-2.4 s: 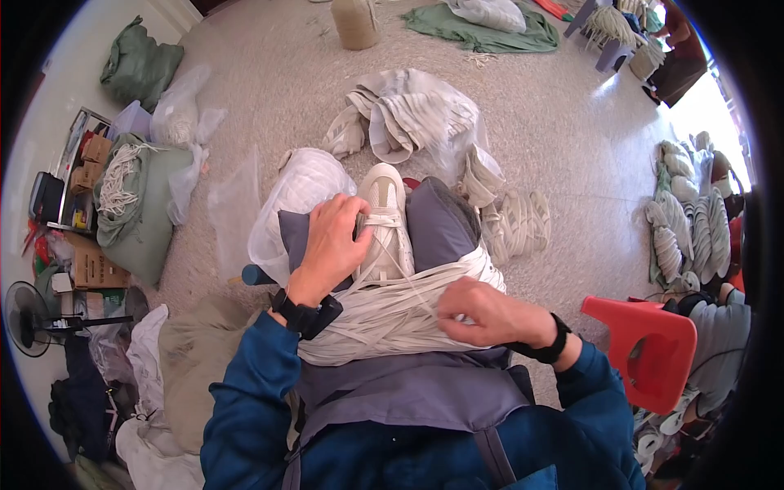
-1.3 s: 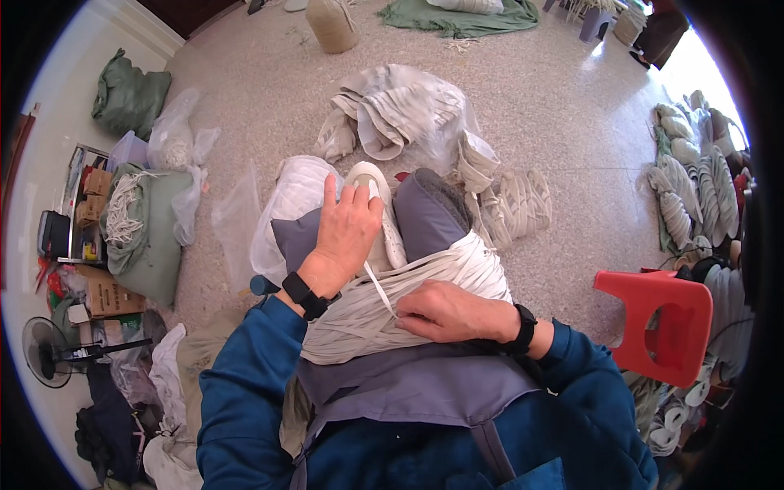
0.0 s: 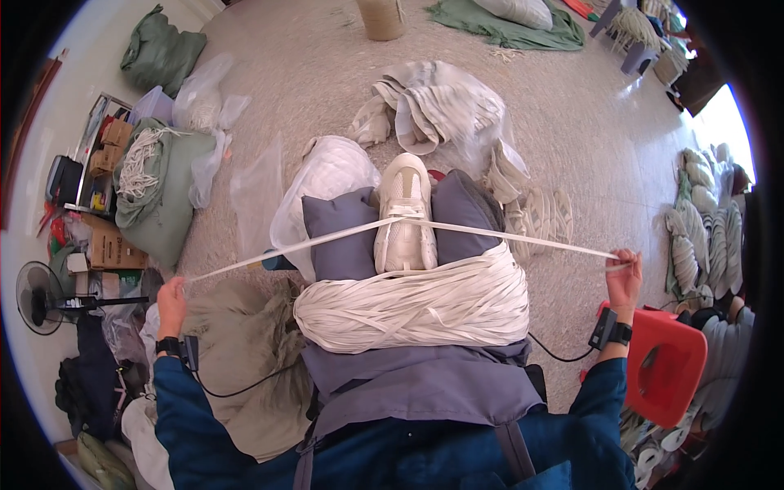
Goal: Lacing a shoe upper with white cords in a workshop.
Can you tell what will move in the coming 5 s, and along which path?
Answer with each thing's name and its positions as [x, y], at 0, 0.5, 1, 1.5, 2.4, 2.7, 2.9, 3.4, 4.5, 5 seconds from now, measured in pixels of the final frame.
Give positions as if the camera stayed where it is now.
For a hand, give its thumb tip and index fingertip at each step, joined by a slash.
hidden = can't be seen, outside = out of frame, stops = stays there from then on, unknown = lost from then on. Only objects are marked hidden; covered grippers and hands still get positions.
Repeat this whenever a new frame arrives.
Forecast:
white shoelace: [404, 220] [409, 220] [391, 219] [405, 217] [406, 218] [393, 218] [394, 218] [391, 218] [365, 245] [387, 224]
left hand: [178, 284]/[182, 279] [197, 272]/[200, 281] [372, 237]/[381, 234] [388, 213]/[387, 216] [390, 232]/[376, 221] [431, 256]/[423, 236] [427, 252]/[422, 237] [418, 251]/[418, 234] [198, 258]/[209, 247] [389, 249]/[383, 239]
right hand: [641, 252]/[634, 265] [668, 260]/[665, 260] [417, 241]/[414, 237] [443, 231]/[443, 230] [440, 220]/[442, 220] [437, 218]/[439, 217] [439, 220]/[442, 222] [431, 227]/[434, 221] [431, 238]/[436, 226] [424, 246]/[426, 241]

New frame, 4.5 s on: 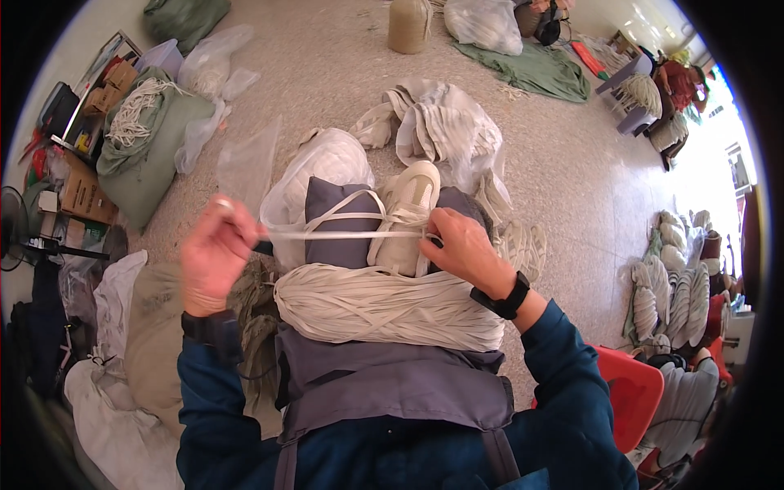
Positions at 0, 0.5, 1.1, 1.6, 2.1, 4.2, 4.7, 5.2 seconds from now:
white shoelace: [374, 232] [392, 218] [381, 232] [377, 231] [397, 222] [415, 237] stops
left hand: [198, 208]/[214, 198] [390, 242]/[386, 231] [293, 249]/[289, 249] [297, 328]/[292, 315] [391, 231]/[387, 223] [402, 241]/[398, 233] [396, 244]/[380, 239] [394, 229]/[391, 216]
right hand: [429, 240]/[435, 230] [423, 246]/[424, 242] [433, 248]/[438, 241] [430, 245]/[432, 228] [410, 263]/[405, 260] [435, 251]/[438, 247] [483, 256]/[489, 257] [494, 259]/[497, 258]

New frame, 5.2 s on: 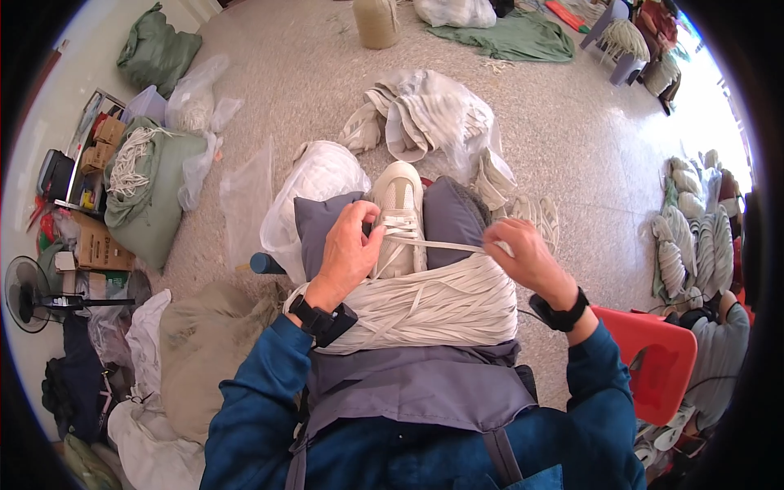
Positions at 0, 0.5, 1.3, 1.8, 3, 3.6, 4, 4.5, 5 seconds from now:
white shoelace: [404, 239] [397, 226] [396, 232] [399, 234] [395, 236] [391, 228] [393, 227] [383, 226] [390, 230]
left hand: [384, 234]/[378, 222] [387, 231]/[385, 222] [389, 232]/[381, 228] [382, 237]/[377, 227] [373, 258]/[374, 244] [365, 238]/[365, 227] [343, 236]/[349, 225] [354, 229]/[357, 218] [381, 230]/[385, 221]
right hand: [492, 246]/[495, 244] [412, 234]/[413, 231] [410, 241]/[417, 238] [421, 238]/[427, 235] [420, 256]/[431, 255] [421, 251]/[432, 252] [461, 238]/[464, 253] [437, 307]/[441, 328] [399, 320]/[397, 318]

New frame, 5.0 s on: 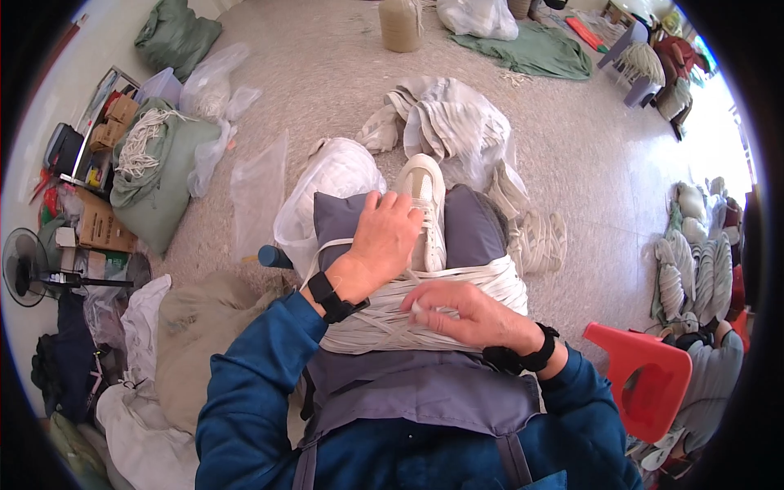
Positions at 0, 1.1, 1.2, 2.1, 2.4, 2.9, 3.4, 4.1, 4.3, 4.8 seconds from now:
white shoelace: [414, 233] [382, 220] [389, 224] [401, 227] [404, 226] [414, 221] [417, 219] [417, 227] stops
left hand: [401, 232]/[407, 223] [258, 197]/[275, 178] [253, 222]/[268, 210] [208, 259]/[207, 262] [367, 245]/[371, 249] [395, 214]/[395, 210] [393, 213]/[390, 213] [394, 222]/[385, 225] [390, 226]/[382, 230] [386, 233]/[378, 235]
right hand: [419, 323]/[415, 321] [593, 222]/[581, 238] [614, 216]/[604, 223] [627, 238]/[621, 226] [445, 255]/[438, 257] [440, 236]/[438, 240] [449, 231]/[448, 230] [456, 237]/[455, 236] [453, 240]/[452, 240] [454, 245]/[454, 245]

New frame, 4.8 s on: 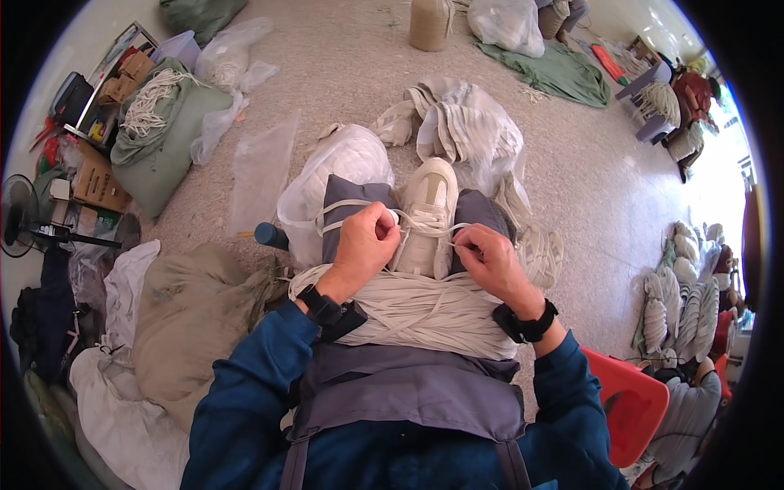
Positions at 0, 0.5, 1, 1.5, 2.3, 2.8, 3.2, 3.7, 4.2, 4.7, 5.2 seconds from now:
white shoelace: [425, 224] [424, 220] [424, 224] [414, 220] [414, 226] [415, 224] [414, 226] [392, 229] [397, 218] [396, 226] [411, 229]
left hand: [396, 226]/[388, 227] [407, 231]/[396, 227] [398, 234]/[400, 220] [423, 262]/[419, 248] [436, 263]/[434, 246] [433, 263]/[433, 244] [435, 263]/[437, 245] [422, 256]/[433, 245] [430, 242]/[441, 240] [241, 211]/[246, 207] [387, 252]/[384, 246]
right hand: [463, 248]/[462, 248] [461, 243]/[461, 241] [451, 253]/[454, 250] [451, 243]/[453, 241] [459, 243]/[461, 242] [461, 246]/[462, 246] [457, 245]/[459, 246] [442, 252]/[437, 248] [437, 246]/[448, 242] [452, 243]/[462, 239] [458, 239]/[461, 234]

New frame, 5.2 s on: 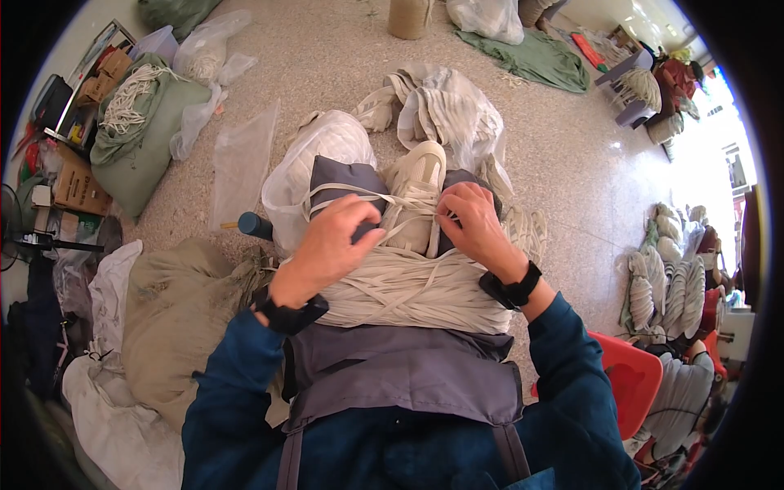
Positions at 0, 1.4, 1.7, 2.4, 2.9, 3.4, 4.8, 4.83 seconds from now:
white shoelace: [398, 206] [395, 210] [398, 217] [398, 195] [423, 209] [420, 211] [421, 221] [420, 220]
left hand: [376, 229]/[373, 224] [315, 238]/[304, 240] [287, 318]/[274, 315] [393, 206]/[396, 195] [393, 215]/[386, 213] [405, 192]/[405, 179] [394, 244]/[392, 232] [390, 247]/[391, 236]
right hand: [445, 215]/[448, 210] [437, 229]/[442, 220] [433, 235]/[438, 214] [414, 209]/[411, 204] [567, 239]/[570, 241] [480, 221]/[478, 210] [477, 239]/[476, 230] [473, 235]/[472, 224]

